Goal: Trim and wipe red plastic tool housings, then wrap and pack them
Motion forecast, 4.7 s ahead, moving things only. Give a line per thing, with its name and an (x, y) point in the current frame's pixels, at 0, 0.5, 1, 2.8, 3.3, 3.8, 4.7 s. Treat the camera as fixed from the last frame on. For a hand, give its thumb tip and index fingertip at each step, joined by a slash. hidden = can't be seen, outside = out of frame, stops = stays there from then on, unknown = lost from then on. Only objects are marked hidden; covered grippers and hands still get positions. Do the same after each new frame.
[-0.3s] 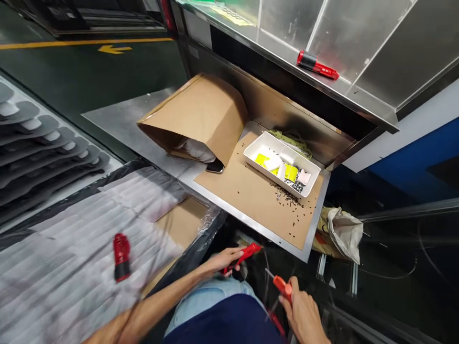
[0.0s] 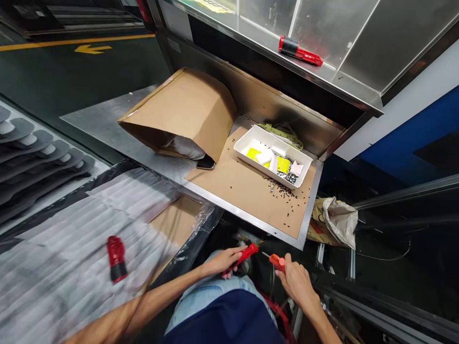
red housing with black grip: (116, 258) (116, 258) (116, 258) (116, 258) (116, 258) (116, 258) (121, 276)
red housing with black grip: (237, 250) (236, 254) (234, 258) (47, 286) (31, 278) stops
orange-handled trimming tool: (276, 261) (256, 283) (262, 270) hidden hidden hidden hidden
right hand: (281, 274)/(284, 261) (268, 289)/(270, 271) (268, 280)/(272, 266) unknown

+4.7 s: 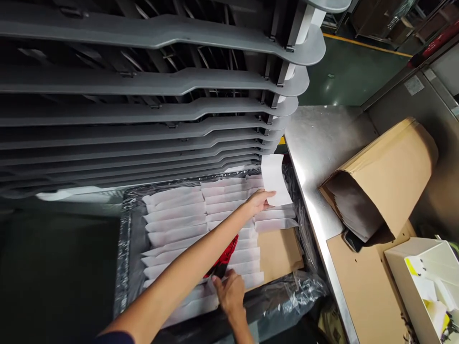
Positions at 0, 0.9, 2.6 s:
red housing with black grip: (225, 258) (293, 259) (293, 274)
white protective sleeve: (275, 180) (291, 199) (292, 238)
left hand: (277, 190)/(279, 192) (291, 212)/(291, 218) (293, 254)/(291, 258)
right hand: (218, 277)/(224, 276) (285, 287)/(287, 286) (293, 281)/(291, 283)

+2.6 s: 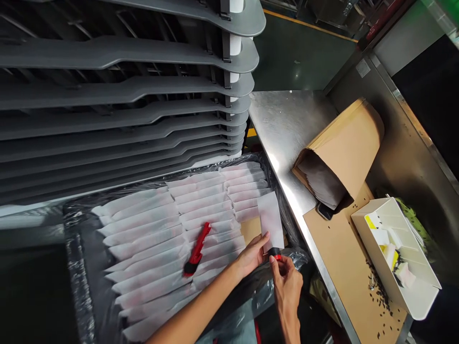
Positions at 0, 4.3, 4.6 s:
red housing with black grip: (197, 249) (276, 243) (278, 246)
left hand: (272, 235)/(271, 238) (266, 205)/(265, 212) (270, 210)/(266, 217)
right hand: (273, 257)/(273, 260) (277, 261)/(283, 262) (278, 263)/(284, 263)

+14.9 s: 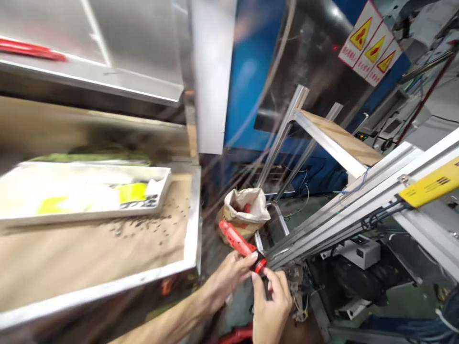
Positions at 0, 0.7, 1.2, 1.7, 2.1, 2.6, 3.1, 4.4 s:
red housing with black grip: (242, 246) outside (55, 286) (28, 253) (27, 234) (34, 221) (11, 194) (11, 228)
left hand: (260, 254)/(254, 256) outside/(155, 318) (35, 290)/(94, 269) (30, 255)/(74, 237) (16, 226)/(70, 222) (5, 213)/(69, 215) outside/(63, 194) outside/(45, 218)
right hand: (257, 273)/(258, 272) outside (86, 291)/(102, 289) unknown

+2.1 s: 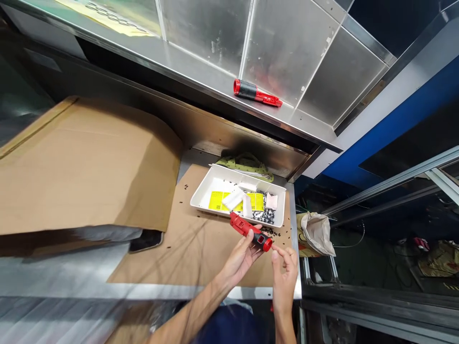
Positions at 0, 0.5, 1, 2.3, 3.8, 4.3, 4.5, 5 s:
red housing with black grip: (251, 232) (253, 222) (249, 200) (257, 231) (275, 252) stops
metal nail clippers: hidden hidden hidden (287, 243) (281, 293) (283, 293) (297, 295) (283, 294)
left hand: (257, 229)/(261, 226) (259, 220)/(263, 221) (257, 200)/(262, 203) (254, 228)/(261, 223) (275, 253)/(278, 240) stops
right hand: (274, 253)/(271, 252) (258, 239)/(258, 235) (264, 229)/(263, 224) (285, 252)/(291, 240) (280, 300)/(290, 299) (286, 295)/(292, 305) (295, 299)/(305, 304) (284, 296)/(292, 302)

